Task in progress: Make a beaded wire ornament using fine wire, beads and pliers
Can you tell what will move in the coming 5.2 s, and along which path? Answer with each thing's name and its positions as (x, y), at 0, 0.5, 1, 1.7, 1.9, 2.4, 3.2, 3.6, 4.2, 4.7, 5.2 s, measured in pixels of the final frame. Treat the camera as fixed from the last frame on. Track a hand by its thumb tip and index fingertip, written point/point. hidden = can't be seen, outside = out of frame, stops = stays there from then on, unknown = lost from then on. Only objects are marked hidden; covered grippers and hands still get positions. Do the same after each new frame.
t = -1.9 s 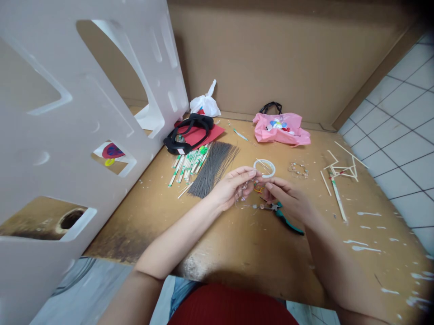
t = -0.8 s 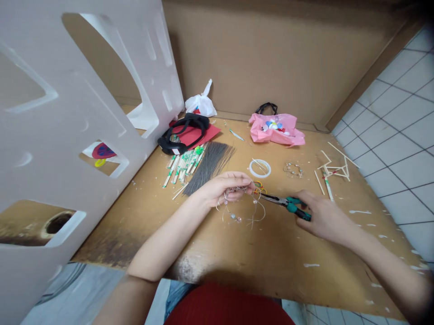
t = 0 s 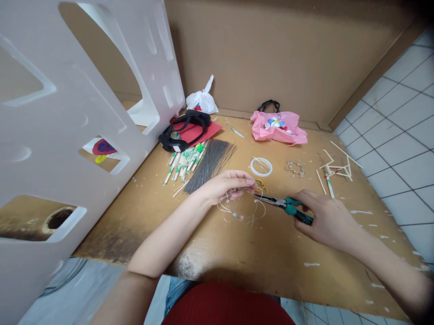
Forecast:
green-handled needle-nose pliers: (288, 207) (288, 209) (289, 208) (292, 204) (292, 201) (285, 196) (283, 196) (284, 196) (278, 196) stops
beaded fine wire ornament: (240, 204) (241, 203) (244, 195) (249, 190) (247, 189) (249, 189) (254, 191) (252, 189) (251, 184) stops
left hand: (253, 182)/(255, 188) (255, 183)/(256, 188) (255, 179)/(255, 177) (255, 172)/(253, 181) (253, 169)/(251, 178) (251, 170)/(250, 182) (257, 175)/(255, 186) (255, 174)/(254, 184) (252, 174)/(250, 185) stops
right hand: (300, 216)/(289, 200) (299, 220)/(289, 211) (300, 218)/(289, 211) (302, 214)/(293, 202) (301, 213)/(292, 198) (290, 208)/(284, 193) (288, 205)/(287, 191) (286, 203)/(290, 188) (281, 204)/(285, 190) (280, 205)/(282, 192) (283, 206)/(286, 196)

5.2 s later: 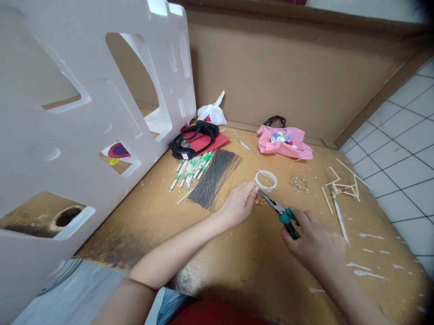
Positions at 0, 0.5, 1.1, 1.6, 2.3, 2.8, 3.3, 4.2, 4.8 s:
green-handled needle-nose pliers: (283, 215) (288, 214) (291, 215) (292, 213) (293, 214) (284, 225) stops
beaded fine wire ornament: (257, 198) (258, 199) (259, 203) (259, 203) (258, 203) (248, 192) (254, 195) (261, 195) (261, 187)
left hand: (259, 189)/(254, 199) (259, 186)/(259, 197) (262, 192)/(261, 200) (263, 193)/(260, 200) (261, 193)/(261, 200) (246, 177)/(248, 183) (251, 181)/(254, 186) (251, 186)/(255, 176) (250, 184)/(257, 178)
right hand: (288, 223)/(291, 213) (292, 222)/(296, 207) (298, 227)/(296, 211) (296, 222)/(299, 206) (298, 223)/(299, 209) (289, 234)/(287, 221) (283, 228)/(285, 216) (275, 185)/(270, 185) (276, 187)/(268, 183)

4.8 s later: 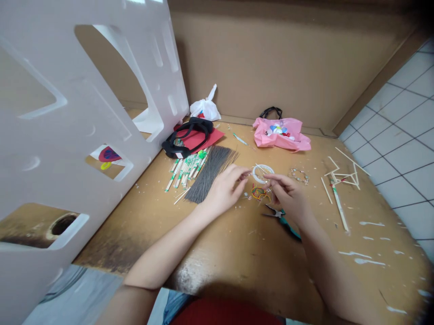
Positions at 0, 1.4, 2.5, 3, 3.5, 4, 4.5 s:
beaded fine wire ornament: (256, 183) (260, 184) (259, 187) (260, 187) (260, 188) (256, 192) (257, 198)
left hand: (244, 180)/(252, 174) (241, 181)/(247, 179) (249, 190)/(256, 177) (243, 182)/(249, 174) (247, 191)/(250, 176) (242, 183)/(246, 173) (249, 185)/(251, 184)
right hand: (271, 182)/(263, 178) (278, 178)/(271, 171) (270, 189)/(263, 177) (271, 182)/(265, 174) (269, 180)/(265, 175) (260, 193)/(258, 176) (265, 183)/(261, 195)

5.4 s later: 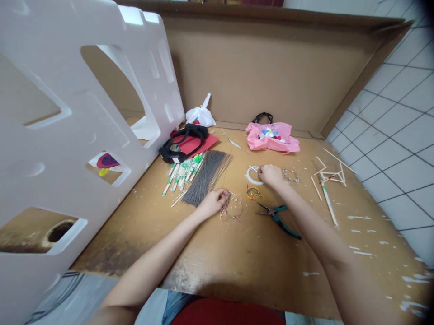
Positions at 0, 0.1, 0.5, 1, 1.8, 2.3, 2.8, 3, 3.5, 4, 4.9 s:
left hand: (229, 198)/(230, 198) (226, 197)/(228, 197) (222, 193)/(225, 191) (241, 187)/(244, 185) (244, 187)/(241, 189) (246, 190)/(242, 190) (244, 188)/(241, 189) (243, 188)/(239, 188) (243, 211)/(241, 212) (235, 204)/(238, 205) (231, 202)/(234, 204)
right hand: (260, 173)/(260, 172) (256, 172)/(258, 168) (254, 173)/(255, 170) (247, 188)/(246, 191) (246, 191)/(246, 191) (246, 193)/(248, 192) (248, 193)/(249, 192) (247, 194)/(248, 192) (246, 204)/(244, 208) (245, 206)/(242, 200) (245, 209)/(244, 209)

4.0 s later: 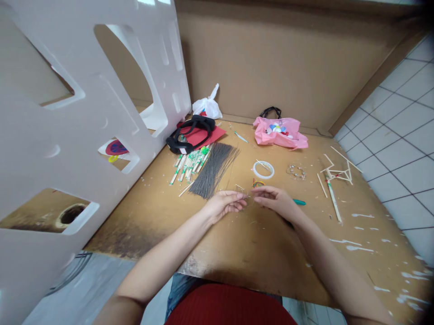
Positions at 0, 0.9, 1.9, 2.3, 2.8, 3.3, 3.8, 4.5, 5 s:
green-handled needle-nose pliers: (296, 202) (296, 202) (282, 208) (284, 207) (284, 198) (281, 198) (280, 198) (281, 199) hidden
right hand: (254, 198)/(250, 192) (253, 201)/(251, 201) (283, 218)/(282, 198) (291, 214)/(288, 205) (287, 198)/(285, 188) (285, 197)/(284, 188) stops

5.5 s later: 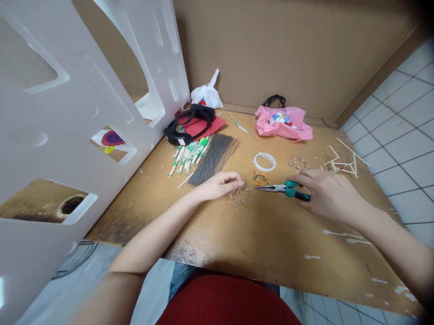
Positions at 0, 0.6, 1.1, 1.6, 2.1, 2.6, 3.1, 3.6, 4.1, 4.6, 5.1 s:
green-handled needle-nose pliers: hidden (274, 187) (273, 187) (273, 187) (273, 189) (276, 194) (280, 199) stops
beaded fine wire ornament: (241, 195) (238, 194) (237, 195) (237, 194) (238, 194) (238, 193) (239, 193) (241, 193) (239, 193) (251, 186) (250, 183)
left hand: (246, 183)/(240, 190) (246, 177)/(240, 183) (247, 178)/(239, 183) (247, 179)/(239, 184) (247, 180)/(240, 188) (240, 177)/(235, 185) (242, 180)/(238, 186) (250, 179)/(245, 181) (239, 178)/(236, 179) (251, 172)/(247, 172) (254, 163)/(250, 166)

